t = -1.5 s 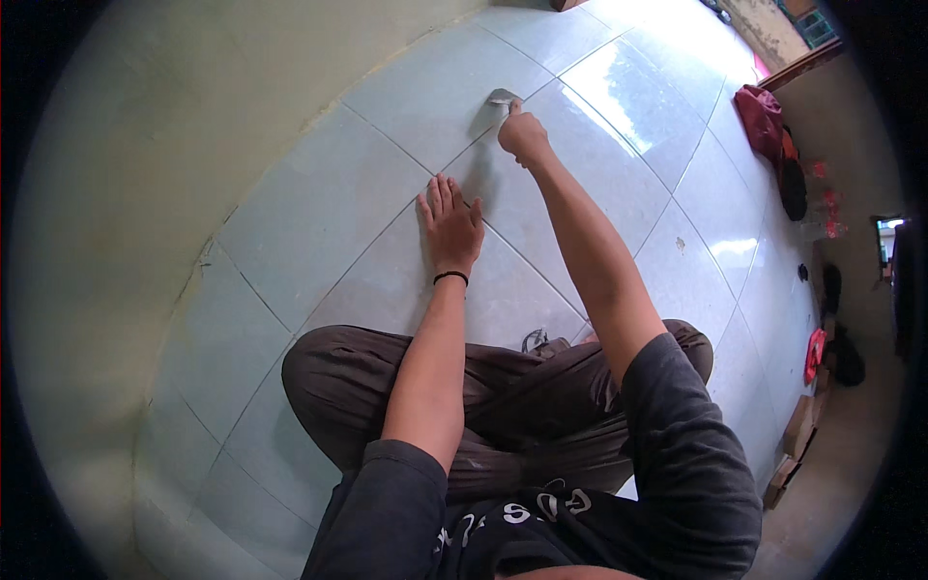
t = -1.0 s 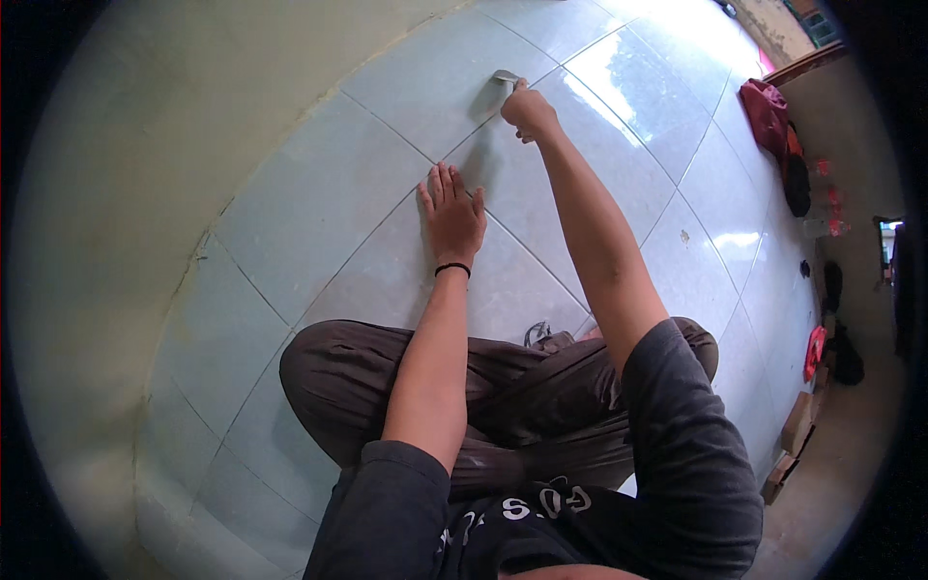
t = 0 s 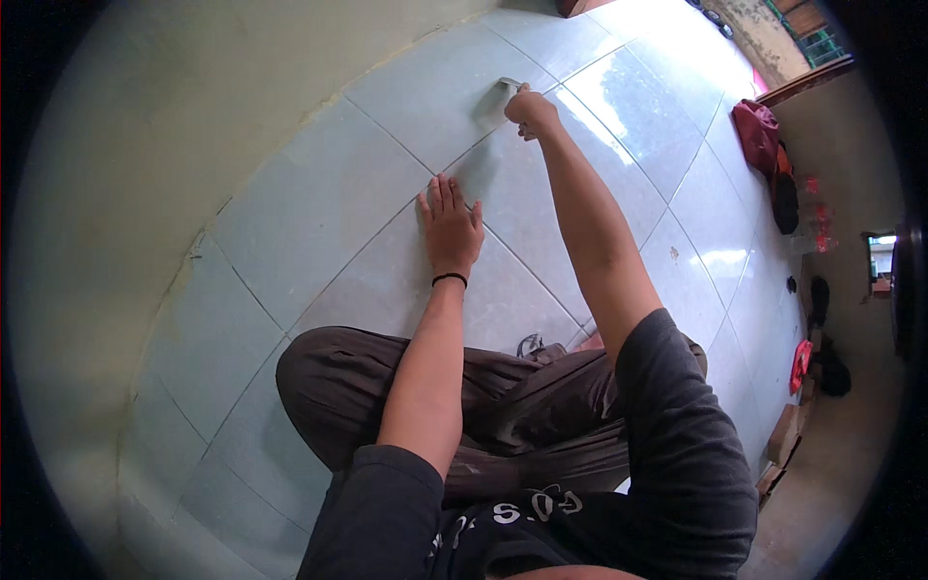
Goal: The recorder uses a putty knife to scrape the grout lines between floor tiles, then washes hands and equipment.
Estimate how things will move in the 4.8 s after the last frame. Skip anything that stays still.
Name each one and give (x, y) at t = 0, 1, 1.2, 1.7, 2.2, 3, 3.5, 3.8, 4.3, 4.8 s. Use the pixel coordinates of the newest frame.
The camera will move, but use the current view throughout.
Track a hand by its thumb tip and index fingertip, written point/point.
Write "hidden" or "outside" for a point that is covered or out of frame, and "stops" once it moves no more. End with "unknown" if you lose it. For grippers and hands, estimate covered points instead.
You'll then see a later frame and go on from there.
metal putty knife (trowel): (512, 84) (482, 90) (491, 91) (489, 87) (489, 84) (474, 86) (470, 85) (473, 84) (470, 92) (477, 81)
right hand: (518, 112)/(525, 89) (491, 112)/(498, 91) (506, 111)/(502, 85) (506, 107)/(504, 86) (496, 106)/(495, 83) (481, 104)/(482, 88) (486, 105)/(483, 83) (487, 104)/(484, 82) (474, 103)/(477, 91) (489, 104)/(488, 83)

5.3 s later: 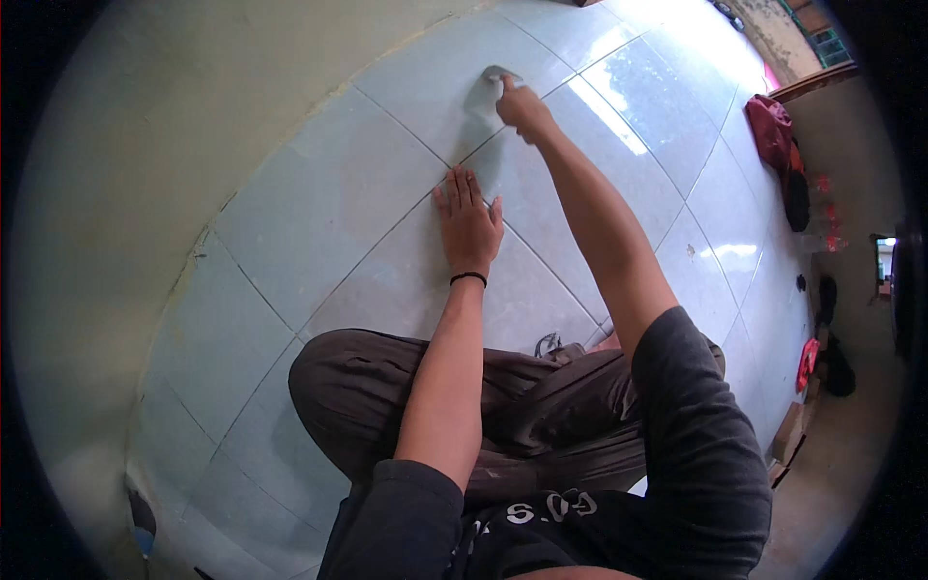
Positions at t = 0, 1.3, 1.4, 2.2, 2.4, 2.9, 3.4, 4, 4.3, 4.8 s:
metal putty knife (trowel): (500, 75) (497, 77) (505, 65) (495, 82) (509, 66) (501, 87) (521, 181) (506, 214) (505, 214) (517, 201)
right hand: (509, 98)/(508, 75) (513, 101)/(512, 78) (516, 95)/(517, 74) (497, 101)/(502, 91) (505, 89)/(508, 79) (509, 114)/(510, 93) (547, 211)/(540, 172) (519, 249)/(529, 210) (513, 248)/(522, 210) (531, 239)/(528, 202)

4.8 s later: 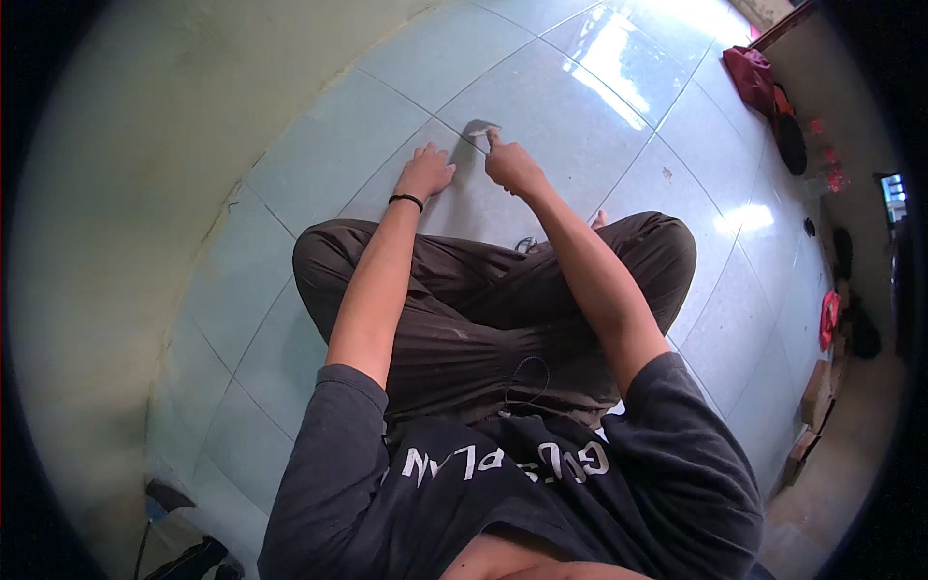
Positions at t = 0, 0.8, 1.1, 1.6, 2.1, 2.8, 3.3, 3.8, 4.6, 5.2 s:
metal putty knife (trowel): (480, 130) (469, 126) (484, 111) (475, 101) (509, 83) (509, 76) (504, 81) (506, 80) (503, 83) (518, 95)
left hand: (447, 170)/(439, 155) (449, 170)/(435, 142) (472, 176)/(436, 141) stops
right hand: (495, 158)/(491, 133) (492, 149)/(489, 120) (498, 135)/(501, 110) (494, 126)/(494, 100) (520, 105)/(527, 83) (517, 100)/(526, 78) (513, 102)/(522, 83) (512, 104)/(524, 81) (511, 102)/(521, 81) (526, 117)/(535, 97)

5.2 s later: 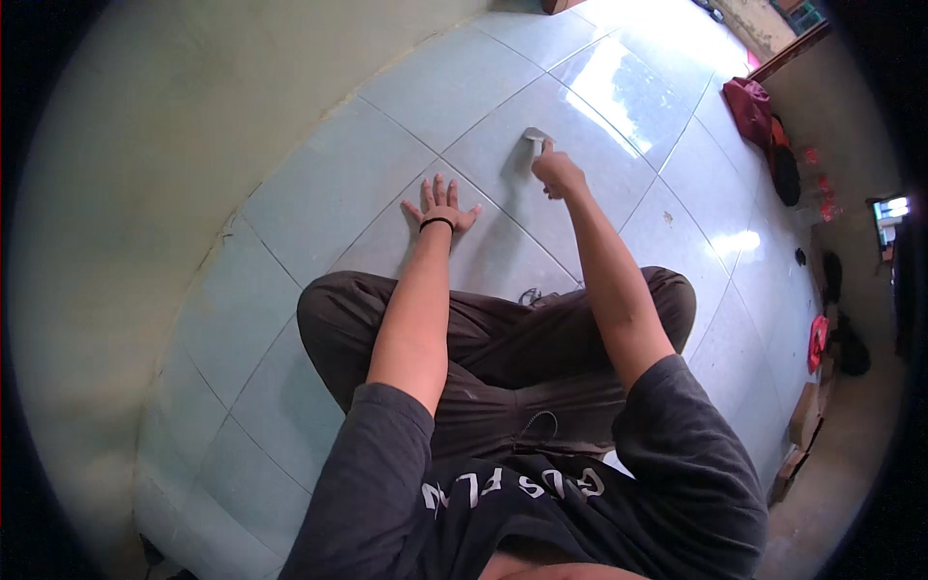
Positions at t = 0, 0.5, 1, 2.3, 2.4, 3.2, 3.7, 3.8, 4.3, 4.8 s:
metal putty knife (trowel): (536, 136) (513, 181) (371, 121) hidden hidden (125, 420) hidden hidden hidden hidden
left hand: (480, 210)/(449, 179) (418, 180)/(380, 177) (212, 246)/(197, 242) (257, 314)/(248, 324) (256, 311)/(248, 322) outside unknown
right hand: (543, 161)/(552, 139) (525, 203)/(529, 177) (385, 148)/(391, 138) (313, 381)/(314, 368) (309, 368)/(311, 355) (155, 424)/(157, 395) unknown

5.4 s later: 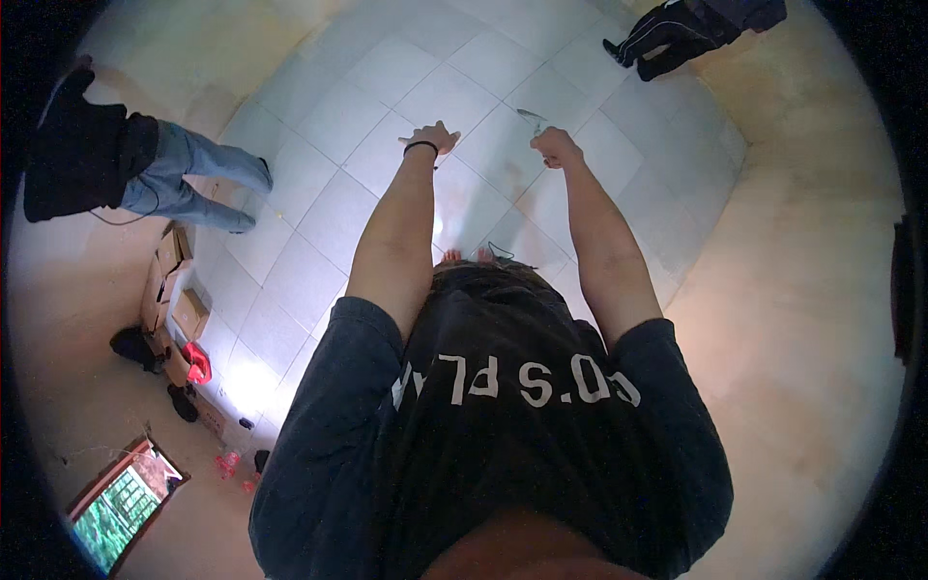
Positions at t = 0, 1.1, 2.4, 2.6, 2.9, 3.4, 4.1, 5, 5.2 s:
metal putty knife (trowel): (532, 117) (527, 68) outside outside outside outside outside hidden hidden
left hand: (459, 133)/(439, 122) (468, 89)/(449, 84) outside outside outside outside outside outside outside
right hand: (536, 143)/(544, 150) (529, 101)/(540, 108) outside outside outside outside outside outside outside

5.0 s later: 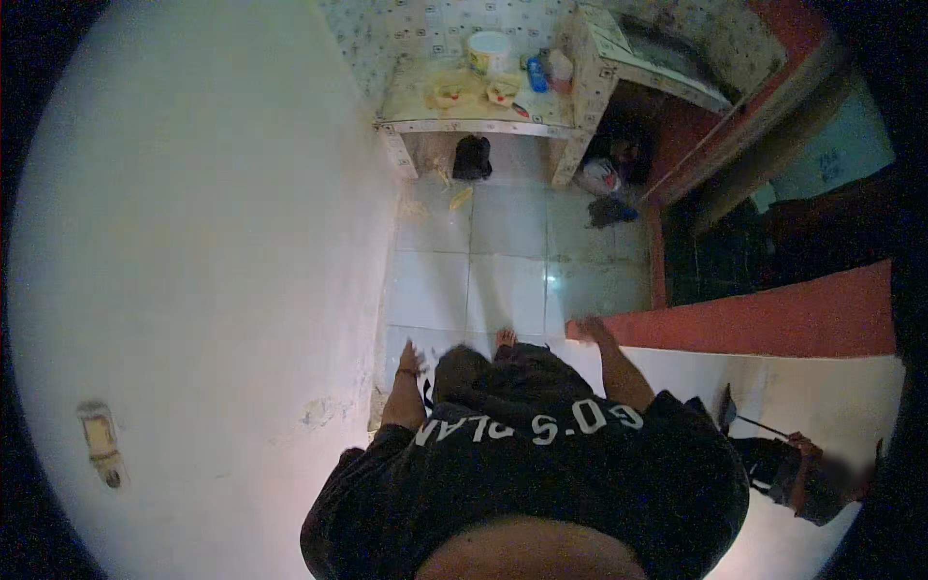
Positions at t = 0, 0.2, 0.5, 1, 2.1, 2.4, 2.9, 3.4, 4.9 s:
metal putty knife (trowel): hidden hidden hidden (437, 431) (450, 432) (435, 447) (399, 460) hidden hidden
left hand: (417, 332)/(424, 341) (408, 285)/(416, 293) (477, 225)/(474, 233) (475, 329)/(464, 339) (453, 414)/(463, 426) (451, 407)/(466, 416) (437, 389)/(449, 396) (406, 385)/(411, 396) (658, 47)/(653, 35)
right hand: (580, 319)/(580, 324) (560, 274)/(564, 280) (609, 260)/(606, 253) (522, 242)/(520, 239) (442, 436)/(440, 440) (418, 429)/(419, 434) (405, 401)/(396, 403) (414, 307)/(408, 288) (676, 42)/(687, 39)

